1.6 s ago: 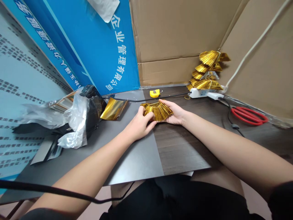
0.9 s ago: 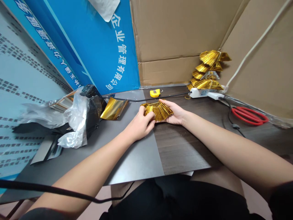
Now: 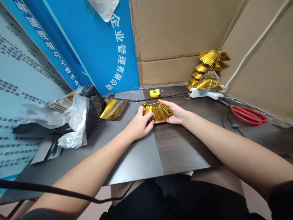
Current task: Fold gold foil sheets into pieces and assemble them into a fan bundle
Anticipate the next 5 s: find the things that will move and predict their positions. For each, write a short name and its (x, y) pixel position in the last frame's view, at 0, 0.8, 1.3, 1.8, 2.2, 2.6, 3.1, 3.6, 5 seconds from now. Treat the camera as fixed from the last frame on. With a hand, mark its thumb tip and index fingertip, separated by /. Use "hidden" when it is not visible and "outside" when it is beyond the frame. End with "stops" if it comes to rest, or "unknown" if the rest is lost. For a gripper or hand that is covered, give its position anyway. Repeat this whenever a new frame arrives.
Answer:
fan bundle of folded gold foil pieces: (157, 111) (157, 111) (158, 112) (158, 111) (157, 112) (159, 115) (162, 120) (162, 122) (165, 129)
left hand: (152, 121)/(152, 119) (151, 121)/(154, 120) (152, 122)/(156, 120) (152, 122)/(153, 121) (150, 121)/(151, 120) (150, 121)/(150, 120) (150, 122)/(152, 119) (153, 123)/(149, 116) (156, 137)/(156, 131)
right hand: (157, 102)/(149, 106) (157, 102)/(149, 106) (158, 102)/(151, 107) (158, 102)/(149, 106) (157, 103)/(149, 108) (160, 99)/(167, 104) (157, 119)/(148, 109) (155, 122)/(156, 117) (161, 127)/(156, 121)

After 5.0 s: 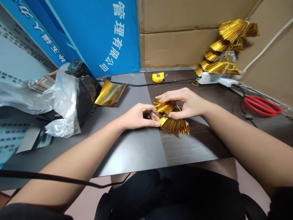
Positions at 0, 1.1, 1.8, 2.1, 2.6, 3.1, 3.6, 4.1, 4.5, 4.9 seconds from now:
left hand: (161, 127)/(160, 120) (157, 120)/(157, 118) (160, 115)/(153, 117) (161, 113)/(154, 115) (156, 117)/(156, 114) (159, 118)/(156, 114) (158, 111)/(155, 113) (160, 117)/(155, 118) (160, 118)/(156, 117) (159, 115)/(155, 116)
right hand: (167, 115)/(160, 108) (166, 115)/(160, 106) (163, 114)/(160, 103) (163, 113)/(160, 104) (164, 111)/(163, 104) (165, 111)/(163, 105) (162, 114)/(163, 104) (162, 111)/(163, 103) stops

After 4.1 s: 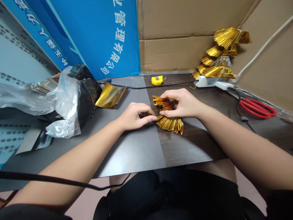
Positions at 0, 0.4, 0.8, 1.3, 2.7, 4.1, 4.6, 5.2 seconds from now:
left hand: (158, 118)/(154, 119) (158, 119)/(155, 119) (157, 116)/(154, 117) (157, 117)/(154, 116) (159, 120)/(157, 119) (158, 117)/(155, 119) (159, 119)/(157, 118) (158, 114)/(158, 113)

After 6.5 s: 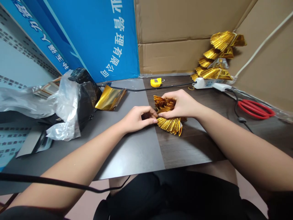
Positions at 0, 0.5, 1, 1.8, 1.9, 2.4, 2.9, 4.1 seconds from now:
left hand: (158, 121)/(155, 119) (157, 117)/(154, 116) (157, 116)/(152, 111) (155, 114)/(152, 110) (156, 118)/(154, 116) (158, 121)/(156, 120) (156, 114)/(153, 116) (159, 122)/(154, 123)

